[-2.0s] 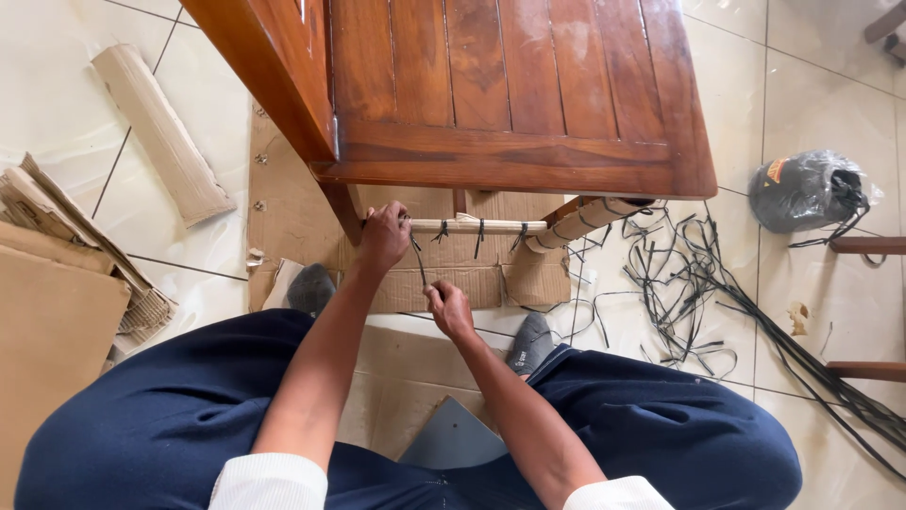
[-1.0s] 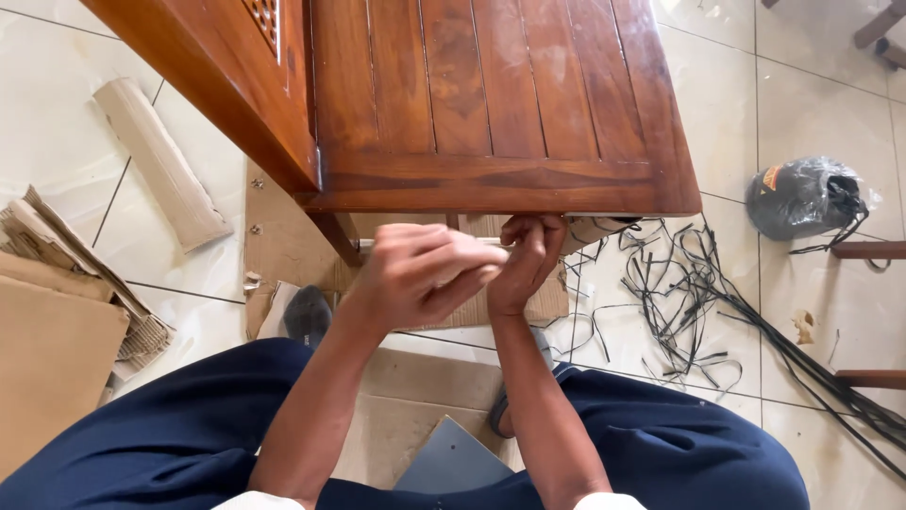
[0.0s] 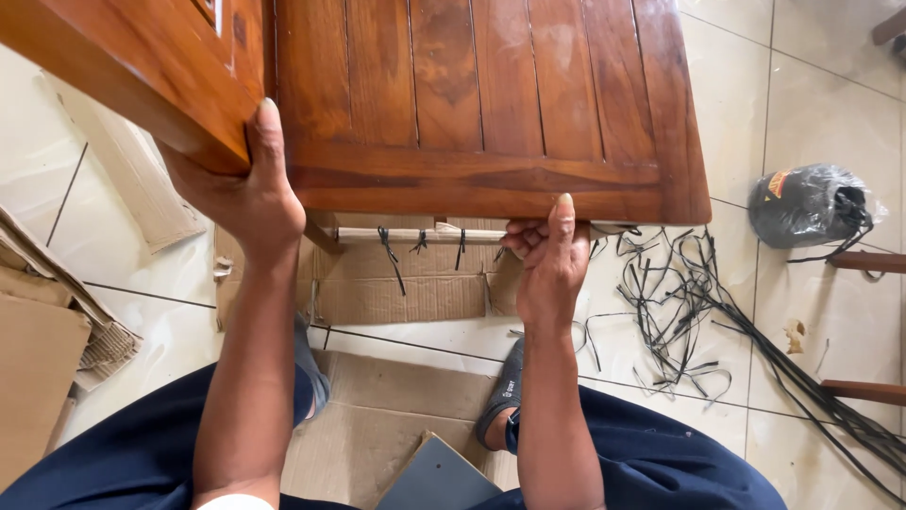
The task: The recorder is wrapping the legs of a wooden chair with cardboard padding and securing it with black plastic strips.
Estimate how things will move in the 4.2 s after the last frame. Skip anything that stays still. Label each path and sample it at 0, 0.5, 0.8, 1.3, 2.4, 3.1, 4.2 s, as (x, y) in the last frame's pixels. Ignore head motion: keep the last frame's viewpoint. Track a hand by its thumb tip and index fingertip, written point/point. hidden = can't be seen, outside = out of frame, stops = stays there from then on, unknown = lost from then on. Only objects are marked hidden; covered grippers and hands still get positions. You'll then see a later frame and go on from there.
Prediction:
wooden chair: (439, 99) (467, 36) (483, 20) (513, 31) (504, 41) stops
flat cardboard mat: (382, 255) (375, 190) (404, 147) (384, 169) (378, 162) (387, 172) (387, 172)
long pale cardboard piece: (130, 167) (130, 167) (130, 167) (130, 167) (130, 167) (130, 167) (311, 223)
left hand: (266, 115)/(178, 95) outside (336, 11)/outside (465, 116)/(409, 92) (341, 229)/(322, 217) (205, 220)/(192, 215) (378, 278)/(362, 271)
right hand: (569, 209)/(537, 213) (557, 79)/(527, 107) (598, 37)/(574, 65) (669, 35)/(636, 69) (413, 311)/(423, 294) (385, 345)/(397, 299) (426, 260)/(427, 261)

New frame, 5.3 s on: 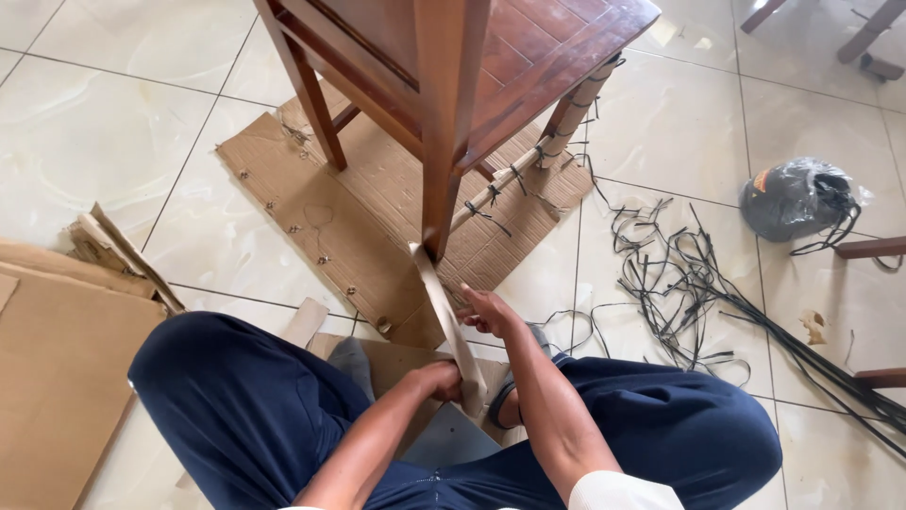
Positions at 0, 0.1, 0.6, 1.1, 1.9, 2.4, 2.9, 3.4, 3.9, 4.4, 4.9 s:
long pale cardboard piece: (447, 326) (452, 326) (448, 309) (457, 272) (437, 227) (441, 222) (442, 217) (437, 221) (447, 224) (450, 220) (449, 215)
black plastic strip: (569, 316) (569, 316) (569, 316) (569, 316) (569, 316) (569, 316) (569, 316) (569, 316) (575, 333) (511, 232) (470, 231)
left hand: (457, 400)/(460, 395) (453, 400)/(454, 398) (448, 372)/(451, 369) (430, 329)/(436, 314) (449, 250)/(421, 203) (459, 240)/(432, 200) (468, 229)/(433, 203) (459, 223)/(425, 201) (458, 219)/(425, 203) (469, 220)/(436, 200) (472, 232)/(450, 203)
right hand: (462, 285)/(459, 296) (468, 288)/(464, 301) (468, 286)/(457, 300) (473, 274)/(472, 269) (460, 239)/(458, 224) (447, 249)/(465, 216) (444, 242)/(454, 216) (475, 272)/(485, 260) (534, 329)/(554, 322) (510, 252)/(510, 243) (474, 232)/(467, 222)

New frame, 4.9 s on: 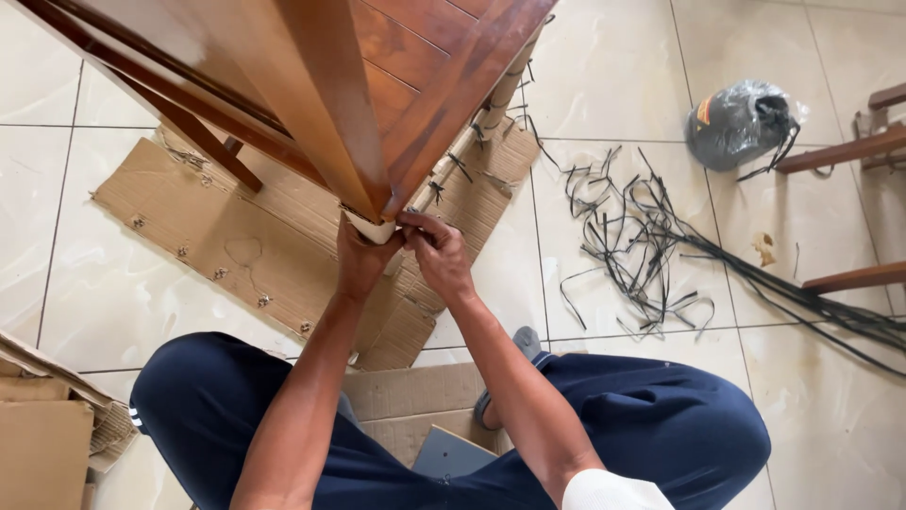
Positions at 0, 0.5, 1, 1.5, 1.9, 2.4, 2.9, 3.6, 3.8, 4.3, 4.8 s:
long pale cardboard piece: (369, 229) (366, 230) (363, 231) (364, 232) (362, 230) (354, 240) (360, 240) (365, 234) (365, 236) (363, 227) (363, 227)
black plastic strip: (405, 227) (400, 218) (396, 225) (387, 230) (380, 239) (372, 238) (378, 234) (344, 228) (345, 227) (365, 227) (371, 230)
left hand: (407, 231)/(374, 200) (403, 234)/(373, 201) (406, 233)/(371, 199) (404, 234)/(369, 199) (400, 236)/(363, 188) (343, 240)/(328, 191) (344, 222)/(360, 203) (360, 241)/(365, 240) (362, 237)/(366, 235) (370, 235)/(374, 238) (373, 233)/(382, 234)
right hand: (410, 229)/(399, 218) (408, 230)/(397, 223) (411, 222)/(405, 212) (403, 234)/(391, 220) (363, 242)/(372, 218) (361, 239)/(368, 213) (365, 239)/(369, 209) (370, 233)/(369, 215) (378, 236)/(379, 214) (393, 220)/(398, 217) (407, 236)/(402, 238)

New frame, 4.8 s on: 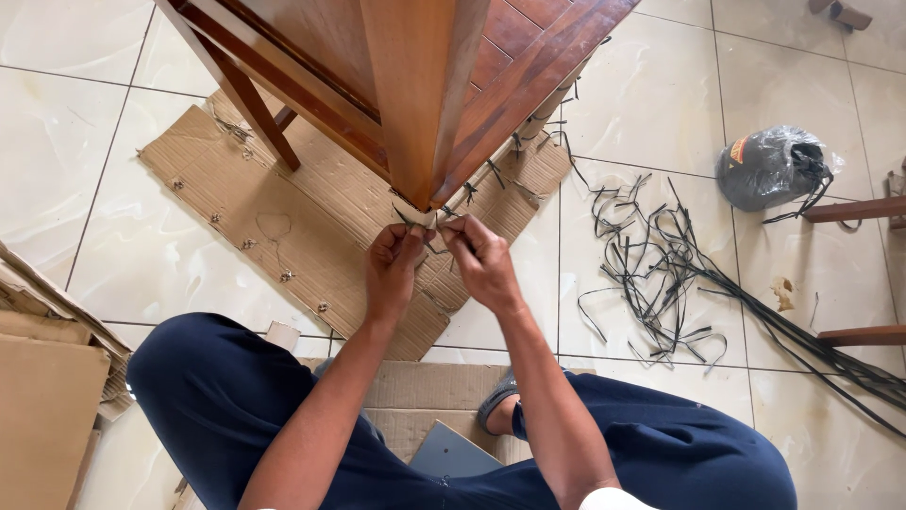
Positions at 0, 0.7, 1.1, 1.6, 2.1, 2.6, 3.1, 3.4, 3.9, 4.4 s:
left hand: (416, 230)/(425, 232) (416, 235)/(421, 240) (427, 242)/(435, 247) (440, 256)/(443, 249) (429, 258)/(433, 248) (418, 254)/(419, 251) (417, 250)/(418, 248) (390, 220)/(410, 229) (413, 230)/(417, 228) (419, 246)/(418, 230)
right hand: (449, 237)/(444, 238) (441, 263)/(444, 260) (443, 275)/(447, 275) (424, 242)/(431, 236) (434, 233)/(436, 231) (429, 245)/(422, 232) (424, 244)/(420, 233) (428, 235)/(428, 231) (434, 232)/(439, 223) (434, 242)/(426, 233)

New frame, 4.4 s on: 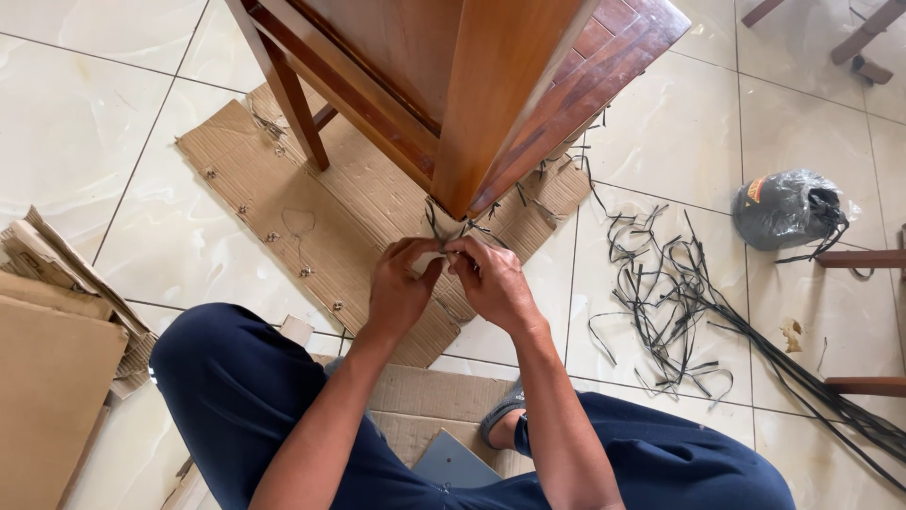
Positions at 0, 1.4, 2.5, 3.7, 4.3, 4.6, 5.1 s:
left hand: (439, 260)/(440, 244) (411, 240)/(408, 245) (421, 235)/(430, 245) (438, 248)/(439, 253) (440, 258)/(441, 251) (439, 254)/(437, 249) (440, 247)/(438, 242)
right hand: (454, 257)/(448, 248) (474, 255)/(473, 251) (449, 256)/(446, 246) (448, 257)/(447, 246) (448, 267)/(445, 255) (447, 265)/(448, 257) (450, 269)/(451, 267)

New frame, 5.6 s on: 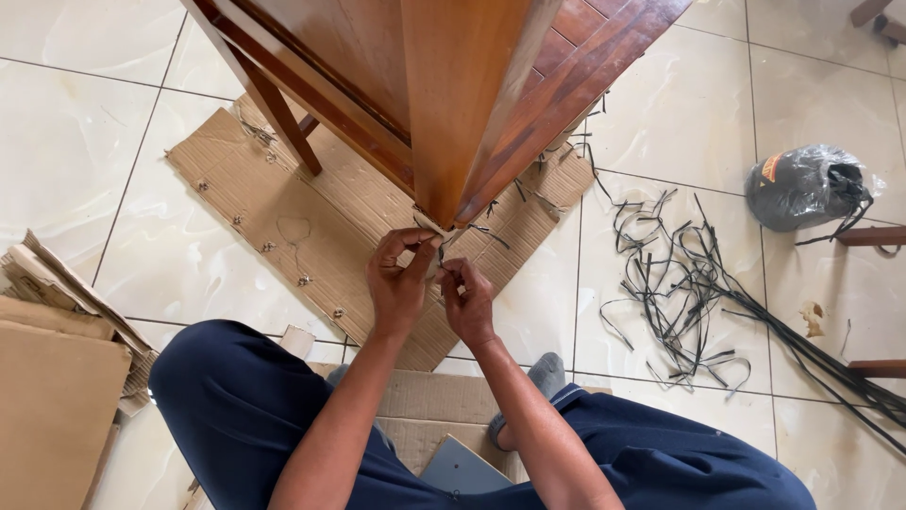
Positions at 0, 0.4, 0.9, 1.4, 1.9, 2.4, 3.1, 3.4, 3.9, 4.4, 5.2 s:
black plastic strip: (440, 248) (436, 240) (425, 224) stops
black plastic strip: (603, 310) (603, 310) (603, 310) (603, 310) (603, 310) (603, 310) (678, 259) (676, 244) (573, 243) (467, 277) hidden
left hand: (434, 242)/(432, 238) (445, 251)/(423, 239) (436, 253)/(418, 255) (438, 297)/(430, 294) (432, 319)/(422, 314) (434, 325)/(424, 320) (454, 347)/(447, 311) (455, 347)/(447, 309) (449, 290)/(447, 291) (447, 301)/(446, 297) (386, 208)/(391, 174)
right hand: (445, 272)/(445, 269) (435, 288)/(439, 284) (438, 296)/(443, 298) (446, 329)/(449, 327) (456, 336)/(458, 334) (457, 337)/(458, 336) (582, 290)/(591, 281) (565, 283)/(576, 274) (461, 311)/(462, 311) (458, 284)/(450, 282) (443, 217)/(439, 206)

